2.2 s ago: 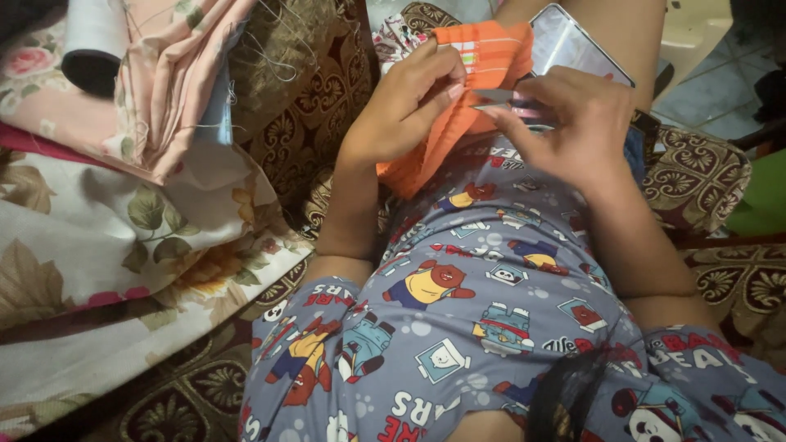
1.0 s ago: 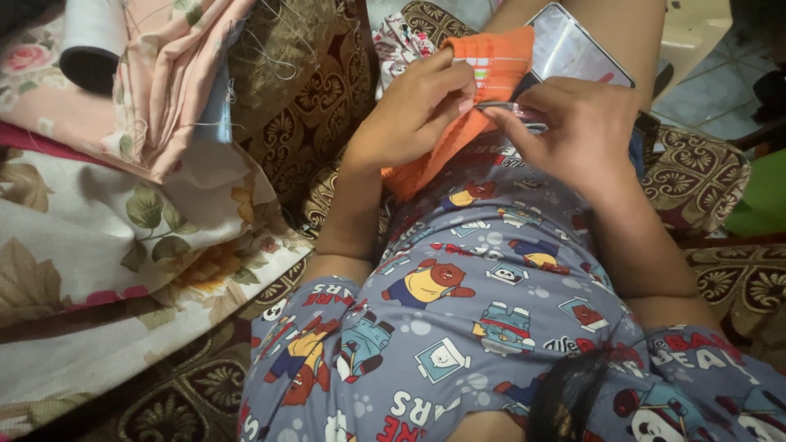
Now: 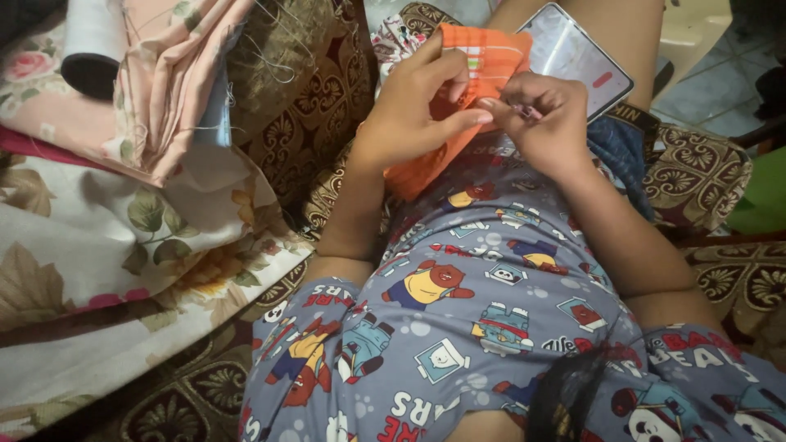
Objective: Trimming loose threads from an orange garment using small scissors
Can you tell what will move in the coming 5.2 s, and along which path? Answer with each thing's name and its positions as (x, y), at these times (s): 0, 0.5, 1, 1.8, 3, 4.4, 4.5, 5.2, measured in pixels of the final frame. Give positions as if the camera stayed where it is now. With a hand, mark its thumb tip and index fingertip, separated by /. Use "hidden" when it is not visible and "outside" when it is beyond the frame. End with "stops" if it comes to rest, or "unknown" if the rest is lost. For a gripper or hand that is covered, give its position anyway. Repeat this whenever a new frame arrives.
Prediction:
small pink-handled thread snips: (526, 112) (528, 104) (526, 85) (512, 104) (511, 103) (525, 104) (525, 107) (539, 103)
left hand: (486, 108)/(452, 101) (469, 85)/(470, 85) (460, 82)/(462, 85) (463, 90)/(462, 98) (468, 85)/(462, 90) (492, 108)/(476, 81) (485, 104)/(475, 83) (473, 87)/(472, 85)
right hand: (481, 97)/(500, 118) (487, 90)/(496, 103) (503, 96)/(518, 87) (485, 109)/(526, 112) (483, 104)/(518, 113) (492, 91)/(507, 104) stops

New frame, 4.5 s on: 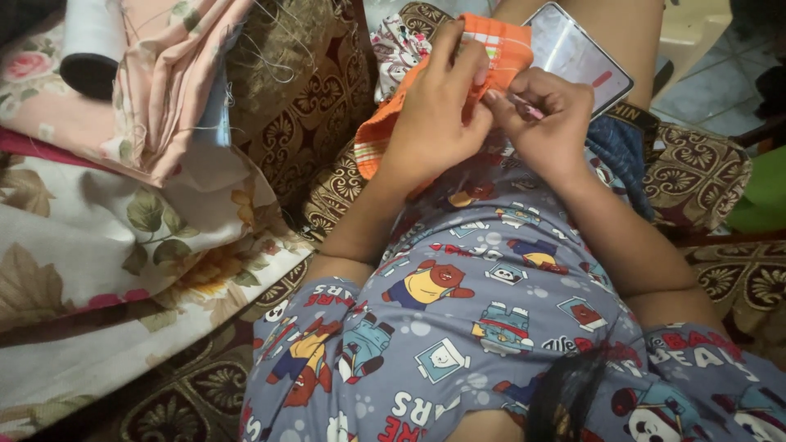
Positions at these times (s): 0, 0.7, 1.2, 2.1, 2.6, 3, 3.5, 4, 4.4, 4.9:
small pink-handled thread snips: (526, 106) (540, 102) (579, 63) (521, 81) (520, 88) (518, 91) (517, 91) (518, 87) (517, 95) (516, 94)
left hand: (485, 103)/(475, 82) (474, 86)/(472, 84) (471, 73)/(467, 75) (460, 71)/(458, 74) (464, 72)/(462, 78) (465, 77)/(463, 83) (472, 86)/(461, 90) (467, 76)/(466, 82) (467, 74)/(463, 80) (472, 78)/(468, 84)
right hand: (489, 90)/(508, 108) (490, 86)/(510, 109) (480, 96)/(543, 104) (497, 87)/(522, 85) (497, 91)/(527, 91) (493, 93)/(532, 103) (494, 91)/(540, 112) (491, 87)/(533, 106) (493, 98)/(527, 102) (492, 95)/(532, 108)

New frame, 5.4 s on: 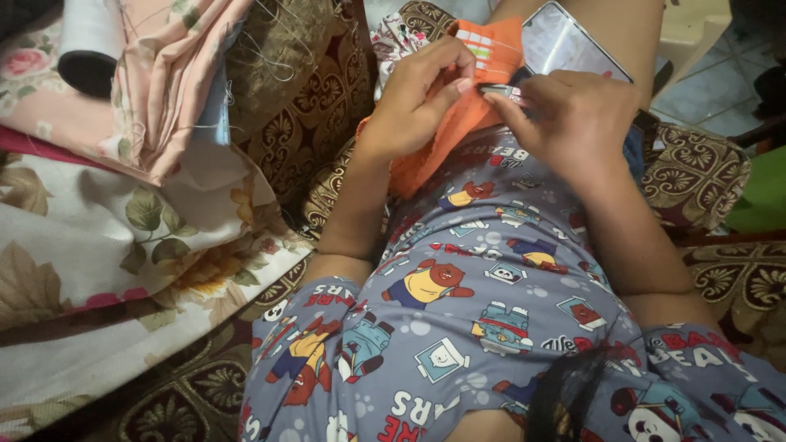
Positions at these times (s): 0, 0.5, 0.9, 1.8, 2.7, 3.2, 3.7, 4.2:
orange garment with striped trim: (467, 104) (470, 110) (468, 93) (478, 95) (458, 92) (463, 99) stops
small pink-handled thread snips: (515, 93) (533, 79) (537, 81) (550, 70) (509, 89) (515, 83) (515, 85) (538, 78)
left hand: (469, 80)/(466, 87) (483, 84)/(479, 90) (500, 99)/(475, 75) (496, 66)/(497, 64) (468, 44)/(464, 53) (471, 61)/(468, 67) stops
right hand: (488, 92)/(533, 115) (486, 89)/(504, 97) (489, 84)/(499, 90) (503, 68)/(512, 78) (491, 89)/(511, 110) (492, 83)/(545, 117) (491, 83)/(540, 114) (498, 82)/(512, 90)

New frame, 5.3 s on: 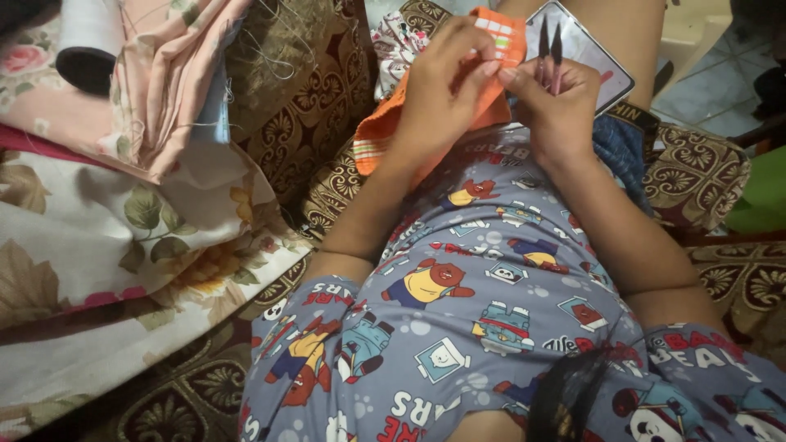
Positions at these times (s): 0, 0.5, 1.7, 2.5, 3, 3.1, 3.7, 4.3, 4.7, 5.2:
orange garment with striped trim: (480, 97) (466, 94) (463, 109) (476, 94) (476, 89) (479, 90) (462, 101) (465, 108) stops
small pink-handled thread snips: (550, 63) (537, 67) (508, 97) (548, 62) (556, 63) (556, 64) (518, 85) (519, 93) (516, 95) (538, 82)
left hand: (489, 60)/(490, 64) (463, 59)/(465, 66) (467, 74)/(466, 78) (503, 107)/(491, 56) (496, 71)/(494, 63) (496, 69)/(494, 64) (464, 62)/(458, 69) (475, 74)/(466, 76) (474, 84)/(467, 85) (479, 75)/(475, 81)
right hand: (503, 70)/(515, 83) (522, 69)/(517, 78) (482, 98)/(518, 110) (498, 74)/(520, 96) (501, 73)/(525, 86) (504, 72)/(525, 86) (500, 92)/(515, 83) (496, 98)/(534, 110) (492, 97)/(527, 113) (490, 91)/(512, 95)

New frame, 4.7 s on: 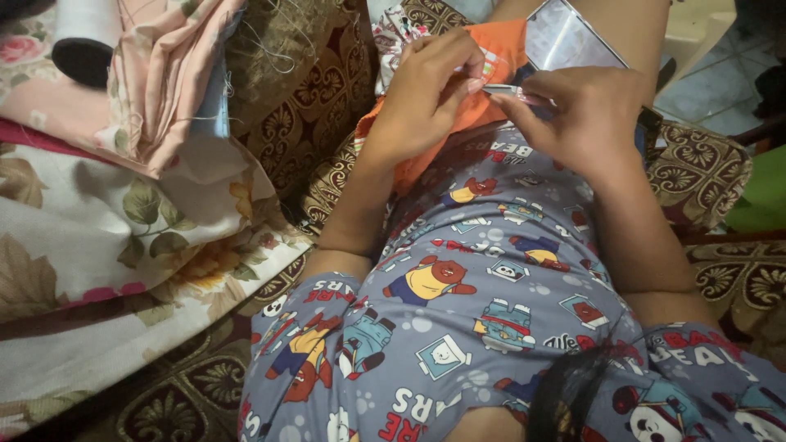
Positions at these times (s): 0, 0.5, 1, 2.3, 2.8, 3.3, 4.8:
orange garment with striped trim: (470, 107) (472, 109) (474, 86) (476, 81) (499, 91) (481, 96) (458, 98)
small pink-handled thread snips: (519, 92) (542, 79) (558, 52) (555, 59) (560, 60) (541, 66) (515, 87)
left hand: (478, 80)/(471, 82) (485, 71)/(480, 77) (519, 83)/(501, 58) (516, 77)/(494, 59) (505, 52)/(507, 42) (494, 51)/(490, 53) (459, 64)/(457, 67)
right hand: (496, 94)/(531, 110) (494, 87)/(516, 92) (509, 67)/(516, 79) (513, 59)/(522, 72) (516, 60)/(529, 78) (499, 67)/(512, 79) (496, 87)/(546, 116)

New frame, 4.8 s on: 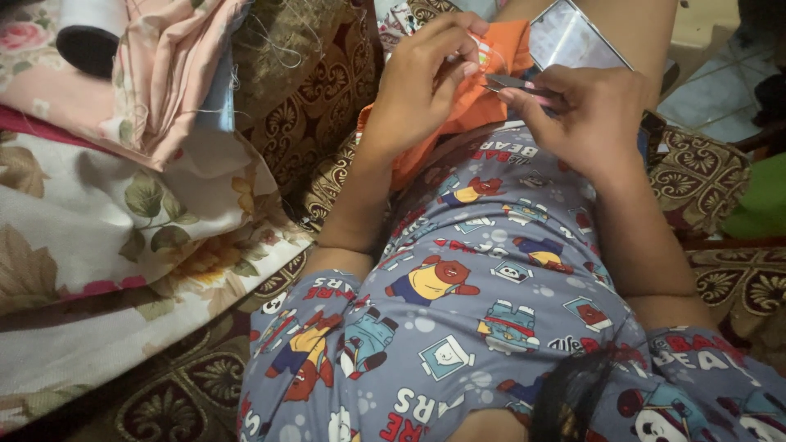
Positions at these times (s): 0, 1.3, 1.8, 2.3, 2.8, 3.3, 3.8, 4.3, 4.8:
right hand: (506, 88)/(555, 118) (496, 90)/(521, 101) (502, 95)/(536, 108) (495, 99)/(529, 114) (505, 97)/(545, 112) (507, 90)/(545, 111) (497, 92)/(537, 117) (501, 89)/(544, 113) (500, 78)/(545, 111)

